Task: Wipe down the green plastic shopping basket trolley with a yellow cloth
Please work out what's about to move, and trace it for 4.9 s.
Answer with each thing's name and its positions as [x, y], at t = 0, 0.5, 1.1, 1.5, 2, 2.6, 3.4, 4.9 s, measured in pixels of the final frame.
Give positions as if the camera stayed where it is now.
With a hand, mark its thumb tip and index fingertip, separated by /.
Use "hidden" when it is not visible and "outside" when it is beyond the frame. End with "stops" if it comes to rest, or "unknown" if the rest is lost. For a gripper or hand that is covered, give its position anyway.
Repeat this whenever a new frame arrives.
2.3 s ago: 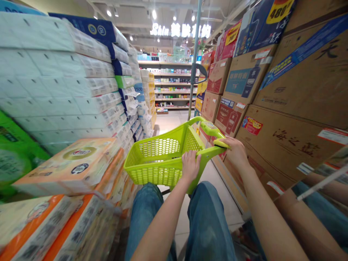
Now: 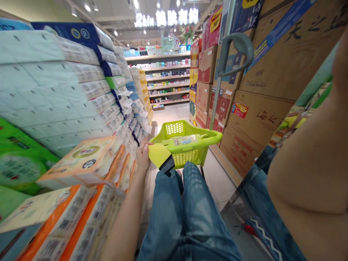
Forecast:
green plastic shopping basket trolley: [182, 144] [173, 142] [170, 142] stops
yellow cloth: [161, 157] [158, 160] [153, 159] [177, 147] [155, 156] [151, 159] [148, 159] [152, 158]
left hand: [147, 145]/[153, 147] [140, 151]/[147, 150] [143, 155]/[145, 147] [151, 164]/[147, 151] [154, 165]/[143, 152] [154, 166]/[144, 153] [151, 167]/[144, 154] [151, 167]/[143, 153]

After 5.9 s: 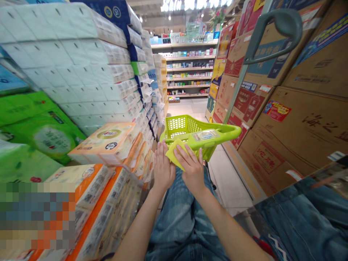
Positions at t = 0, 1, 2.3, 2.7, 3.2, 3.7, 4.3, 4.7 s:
yellow cloth: [176, 153] [197, 148] [175, 152] [194, 148] [185, 154] [172, 152] [184, 152] [186, 152]
right hand: [186, 162]/[174, 150] [205, 163]/[194, 146] [183, 161]/[173, 149] [199, 160]/[191, 143] [194, 163]/[183, 151] [180, 162]/[171, 149] [192, 164]/[181, 147] [196, 163]/[184, 149]

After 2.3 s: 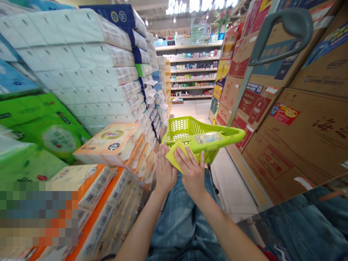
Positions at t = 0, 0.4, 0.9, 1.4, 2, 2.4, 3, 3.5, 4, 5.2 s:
yellow cloth: [176, 154] [195, 151] [186, 157] [173, 155] [185, 155] [188, 155] [174, 154] [194, 149] [184, 156] [188, 150]
right hand: [184, 164]/[174, 152] [201, 164]/[192, 146] [195, 167]/[184, 154] [181, 165]/[172, 151] [193, 167]/[183, 150] [197, 167]/[185, 152] [182, 165]/[171, 151] [200, 165]/[191, 144] [194, 166]/[183, 152] [196, 164]/[184, 145]

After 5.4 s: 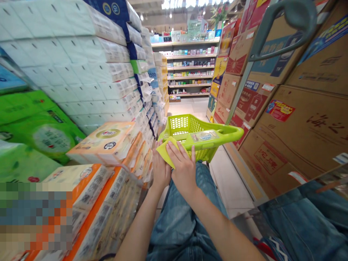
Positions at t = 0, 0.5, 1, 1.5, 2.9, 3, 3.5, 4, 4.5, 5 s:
yellow cloth: [167, 150] [193, 149] [168, 153] [189, 148] [185, 149] [183, 149] [180, 153] [167, 151] [180, 150] [191, 149]
right hand: [177, 162]/[166, 146] [204, 166]/[191, 145] [179, 166]/[166, 151] [197, 164]/[187, 143] [195, 160]/[181, 145] [193, 159]/[181, 142] [191, 162]/[177, 148] [179, 161]/[166, 147] [189, 161]/[177, 143] [198, 161]/[187, 144]

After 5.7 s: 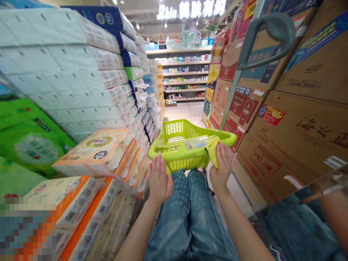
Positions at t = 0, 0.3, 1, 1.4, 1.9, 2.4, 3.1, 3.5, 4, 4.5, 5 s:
yellow cloth: [213, 149] [189, 155] [189, 156] [220, 147] [197, 155] [199, 155] [204, 152] [196, 157] [187, 157] [218, 149] [198, 156]
left hand: [168, 173]/[162, 158] [181, 170]/[182, 151] [183, 170]/[181, 152] [184, 169]/[181, 151] [184, 169]/[181, 151] [186, 168]/[181, 152] [184, 168]/[180, 152] stops
right hand: [214, 163]/[215, 145] [197, 167]/[190, 153] [196, 168]/[190, 153] [218, 163]/[222, 143] [206, 165]/[199, 152] [204, 168]/[203, 150] [205, 167]/[207, 148] [205, 166]/[197, 154] [195, 168]/[189, 151] [217, 165]/[221, 145] [206, 166]/[199, 151]

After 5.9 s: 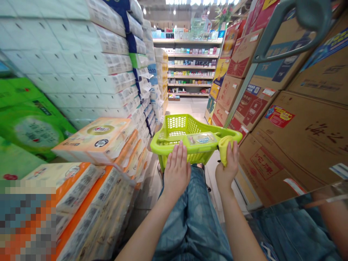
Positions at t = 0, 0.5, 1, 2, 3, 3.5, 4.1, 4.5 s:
yellow cloth: [225, 147] [196, 152] [196, 151] [208, 148] [209, 147] [226, 144] [215, 146] [192, 152]
right hand: [222, 163]/[227, 142] [205, 162]/[199, 148] [204, 163]/[201, 146] [215, 161]/[211, 144] [211, 163]/[213, 142] [225, 160]/[229, 139] [220, 160]/[221, 142] [200, 163]/[195, 147]

